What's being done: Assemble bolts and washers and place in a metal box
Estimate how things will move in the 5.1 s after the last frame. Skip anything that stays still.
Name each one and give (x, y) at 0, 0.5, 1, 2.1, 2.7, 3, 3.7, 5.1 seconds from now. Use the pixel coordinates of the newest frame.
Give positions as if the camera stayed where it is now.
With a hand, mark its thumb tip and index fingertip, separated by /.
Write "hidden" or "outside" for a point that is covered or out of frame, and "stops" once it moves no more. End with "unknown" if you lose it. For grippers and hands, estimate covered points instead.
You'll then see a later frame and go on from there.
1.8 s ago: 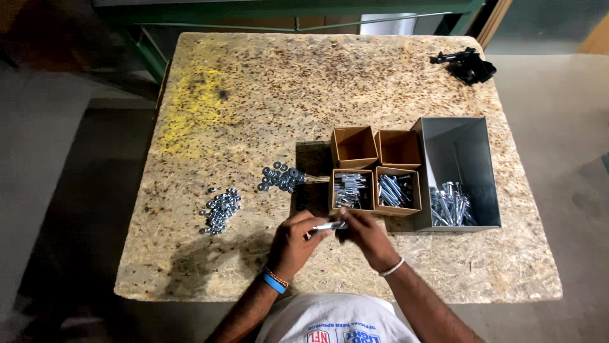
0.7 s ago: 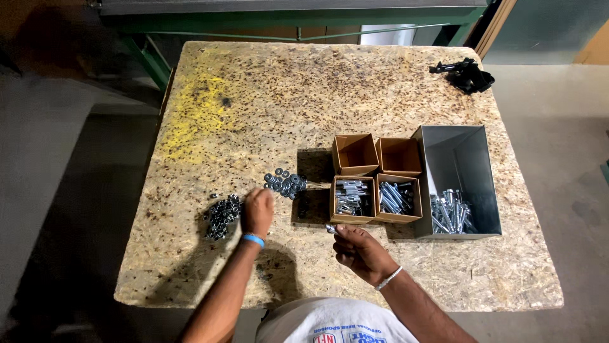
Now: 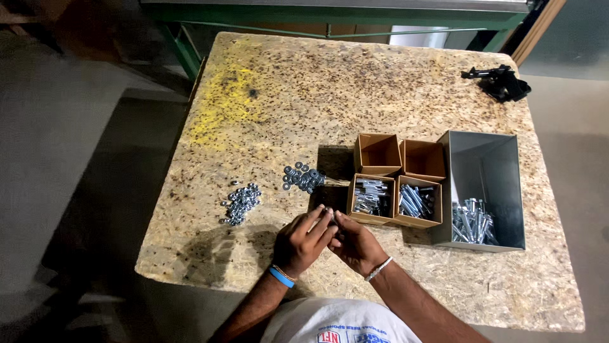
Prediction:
silver bolt: (337, 227) (341, 221) (347, 220) (358, 222) (355, 220) (354, 219) (361, 247) hidden
silver washer: (332, 216) (337, 216) (344, 217) (348, 220) (344, 219) (344, 217) (355, 234) hidden
silver hex nut: hidden hidden (267, 197) (344, 220) (340, 218) (340, 217) (352, 231) hidden
left hand: (327, 224)/(328, 215) (255, 200)/(252, 197) (268, 200)/(263, 197) (340, 220)/(347, 213) (336, 219)/(343, 213) (337, 211)/(334, 212) (350, 227)/(348, 230) (345, 226)/(341, 234)
right hand: (335, 213)/(335, 219) (343, 216)/(344, 222) (352, 217)/(352, 223) (356, 217)/(350, 217) (352, 217)/(348, 217) (353, 217)/(348, 216) (353, 243)/(351, 236) (399, 205)/(400, 195)

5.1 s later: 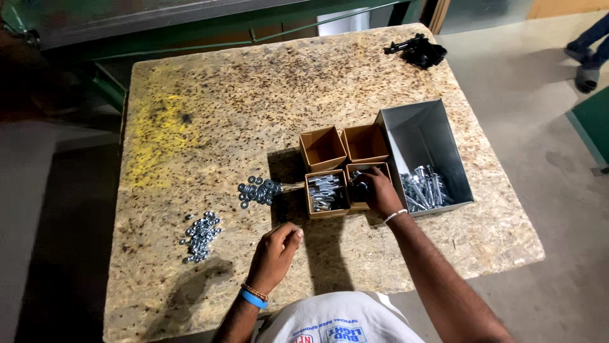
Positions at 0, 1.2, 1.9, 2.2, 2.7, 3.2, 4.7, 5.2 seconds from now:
silver bolt: hidden (368, 191) (330, 213) (315, 229) (307, 230) (320, 228) (313, 227) (314, 231)
metal sleeve: hidden hidden (303, 219) (290, 237) (304, 230) (317, 228) (311, 226) (312, 230)
left hand: (301, 231)/(300, 239) (332, 195)/(326, 193) (296, 220)/(306, 213) (299, 234)/(308, 226) (268, 210)/(275, 210) (252, 198)/(250, 202) (209, 235)/(213, 233) (277, 228)/(271, 215)
right hand: (354, 192)/(352, 182) (370, 196)/(367, 194) (328, 211)/(326, 210) (314, 227)/(314, 224) (313, 228)/(317, 233) (329, 219)/(316, 223) (313, 224)/(320, 231) (316, 227)/(316, 231)

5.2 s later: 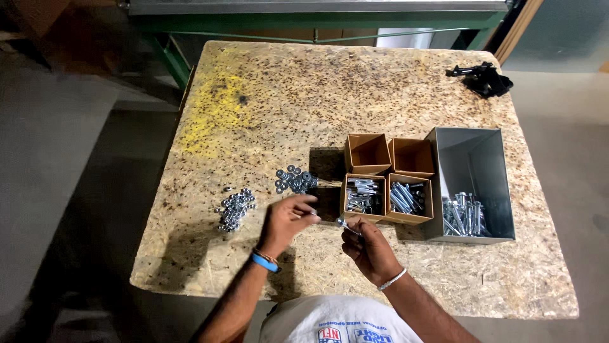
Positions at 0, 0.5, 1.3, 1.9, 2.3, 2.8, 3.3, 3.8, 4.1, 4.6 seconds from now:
silver bolt: (349, 228) (352, 227) (361, 220) (361, 216) (358, 218) (364, 227) (357, 238) hidden hidden hidden
metal sleeve: (347, 227) (349, 226) (357, 219) (358, 216) (355, 218) (361, 227) (354, 237) hidden hidden hidden
silver washer: (342, 222) (345, 226) (353, 219) (353, 215) (349, 217) (353, 225) (349, 235) hidden hidden hidden
silver hex nut: (314, 212) (341, 224) (350, 218) (351, 215) (347, 216) (350, 224) (346, 235) hidden hidden hidden
left hand: (314, 216)/(310, 203) (347, 228)/(344, 223) (353, 222)/(353, 214) (351, 213)/(350, 211) (344, 216)/(347, 208) (337, 232)/(346, 220) (346, 228)/(343, 240) (348, 224)/(349, 224) (330, 213)/(331, 216) (332, 210)/(333, 214)
right hand: (351, 225)/(352, 228) (358, 228)/(354, 231) (364, 223)/(362, 219) (361, 218)/(361, 216) (361, 221)/(361, 217) (355, 229)/(359, 224) (354, 233)/(355, 231) (417, 220)/(412, 214) (459, 209)/(461, 204) (392, 208)/(388, 203)

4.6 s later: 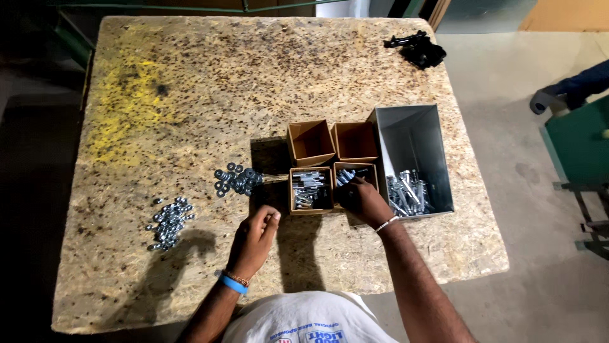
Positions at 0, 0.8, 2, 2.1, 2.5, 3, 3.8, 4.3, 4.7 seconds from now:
silver bolt: hidden (372, 179) (307, 225) (298, 226) (301, 221) (307, 225) (301, 223) (302, 216) (305, 208)
metal sleeve: hidden hidden (267, 234) (274, 233) (298, 221) (304, 225) (298, 224) (298, 216) (304, 207)
silver washer: hidden hidden hidden hidden hidden hidden (253, 194) (287, 216) (300, 204)
left hand: (276, 215)/(279, 218) (305, 205)/(306, 200) (281, 232)/(283, 224) (284, 234)/(291, 223) (256, 204)/(252, 200) (224, 190)/(221, 189) (252, 196)/(251, 194) (285, 221)/(287, 216) (284, 227)/(284, 205)
right hand: (340, 199)/(336, 193) (390, 182)/(380, 177) (307, 220)/(307, 221) (304, 224)/(301, 223) (309, 221)/(307, 221) (317, 222)/(314, 222) (312, 223)/(312, 222) (307, 218)/(308, 219) (309, 207)/(311, 213)

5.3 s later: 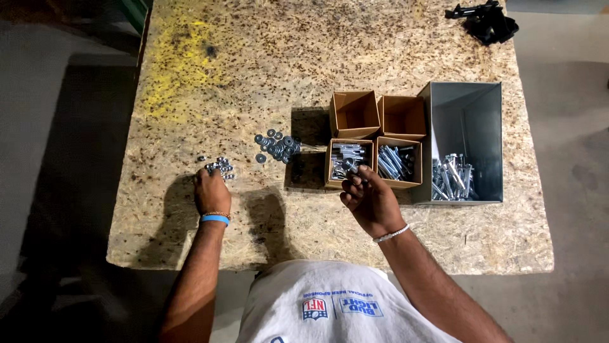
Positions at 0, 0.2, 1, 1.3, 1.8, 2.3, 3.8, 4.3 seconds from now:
silver bolt: (354, 171) (354, 170) (353, 176) (352, 176) (342, 180) (338, 184) (341, 194) (342, 200)
metal sleeve: (353, 170) (353, 169) (352, 175) (351, 175) (340, 180) (335, 184) (333, 194) (333, 198)
silver washer: (349, 166) (349, 165) (348, 172) (347, 171) (335, 178) (329, 184) (324, 193) (324, 198)
silver hex nut: hidden hidden hidden hidden (311, 185) (325, 184) (320, 193) (320, 198)
left hand: (218, 184)/(217, 177) (219, 181)/(219, 178) (222, 175)/(223, 174) (226, 174)/(223, 172) (309, 182)/(309, 177) (327, 187)/(322, 173) (322, 191)/(319, 188) (321, 195)/(320, 197)
right hand: (359, 169)/(362, 175) (359, 169)/(363, 174) (358, 172)/(360, 174) (357, 174)/(359, 176) (348, 181)/(349, 183) (343, 182)/(345, 183) (343, 194)/(347, 194) (342, 201)/(345, 199)

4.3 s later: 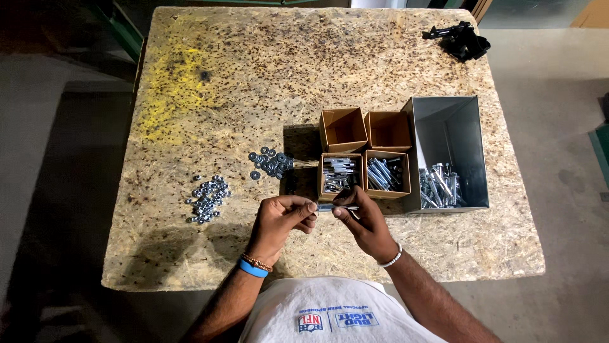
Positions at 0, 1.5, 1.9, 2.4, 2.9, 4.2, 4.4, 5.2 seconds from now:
silver bolt: (336, 208) (334, 200) (332, 204) (337, 216) (438, 186) hidden hidden hidden
left hand: (315, 204)/(314, 206) (311, 200)/(315, 203) (312, 201)/(312, 214) (320, 204)/(318, 212) (313, 205)/(314, 209) (301, 202)/(302, 207) (308, 202)/(309, 207) (338, 184)/(335, 178)
right hand: (336, 209)/(339, 207) (338, 198)/(340, 201) (334, 203)/(336, 205) (338, 206)/(339, 228) (423, 187)/(423, 178) (434, 160)/(440, 151) (386, 171)/(386, 166) (386, 171)/(387, 165)

